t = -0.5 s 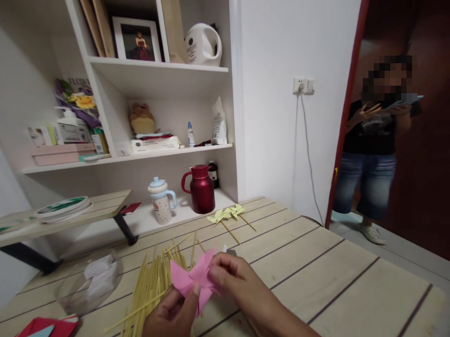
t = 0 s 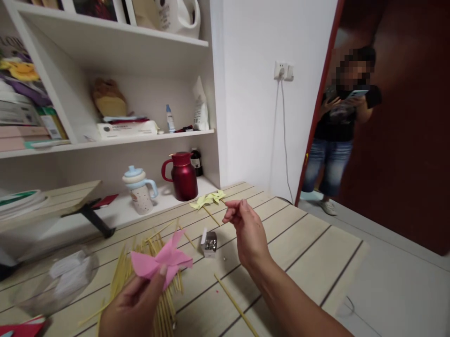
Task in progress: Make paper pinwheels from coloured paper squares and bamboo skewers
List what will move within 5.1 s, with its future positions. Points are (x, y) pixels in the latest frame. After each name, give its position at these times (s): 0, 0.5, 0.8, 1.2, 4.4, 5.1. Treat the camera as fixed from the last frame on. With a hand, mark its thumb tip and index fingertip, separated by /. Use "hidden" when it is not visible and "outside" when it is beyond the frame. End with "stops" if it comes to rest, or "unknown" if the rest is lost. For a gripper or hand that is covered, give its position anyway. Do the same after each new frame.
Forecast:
pink paper pinwheel: (161, 262) (164, 263) (155, 262) (130, 263) hidden hidden
left hand: (166, 265)/(162, 265) (167, 263)/(161, 267) (158, 263)/(153, 263) (138, 262)/(136, 263) unknown
right hand: (244, 199)/(229, 206) (250, 197)/(240, 203) (221, 216)/(214, 226) (181, 330)/(172, 322) (196, 299)/(193, 296) (198, 323)/(193, 321)

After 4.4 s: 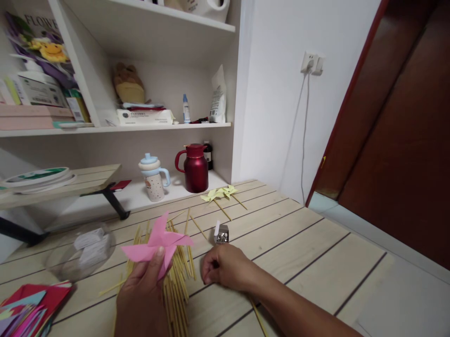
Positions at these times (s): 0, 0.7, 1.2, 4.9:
right hand: (207, 285)/(204, 282) (209, 307)/(205, 304) (208, 297)/(203, 293) (249, 252)/(245, 255)

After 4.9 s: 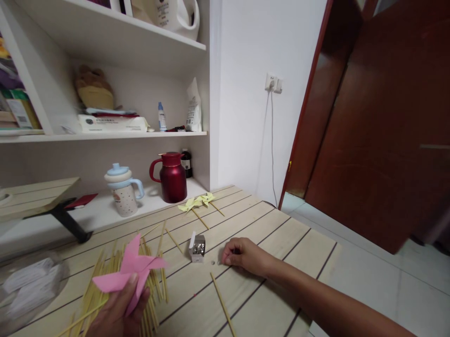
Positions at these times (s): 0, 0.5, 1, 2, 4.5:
pink paper pinwheel: hidden hidden (130, 265) (110, 265) (120, 262)
right hand: (225, 262)/(221, 266) (221, 266)/(217, 257) (214, 270)/(212, 271) (132, 315)/(106, 322) (134, 317)/(122, 325)

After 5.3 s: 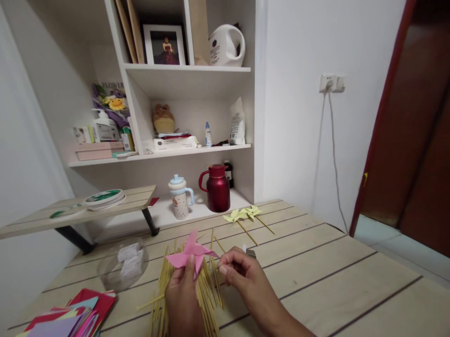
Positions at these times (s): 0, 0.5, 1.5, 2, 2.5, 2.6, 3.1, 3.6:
pink paper pinwheel: (191, 255) (207, 256) (216, 261) stops
left hand: (197, 256)/(196, 257) (216, 259)/(210, 259) (225, 266)/(214, 264) (222, 265)/(214, 263) (218, 264)/(212, 264) (219, 265)/(214, 265) (216, 262)/(211, 261) (214, 262)/(212, 261)
right hand: (221, 267)/(222, 273) (227, 260)/(225, 265) stops

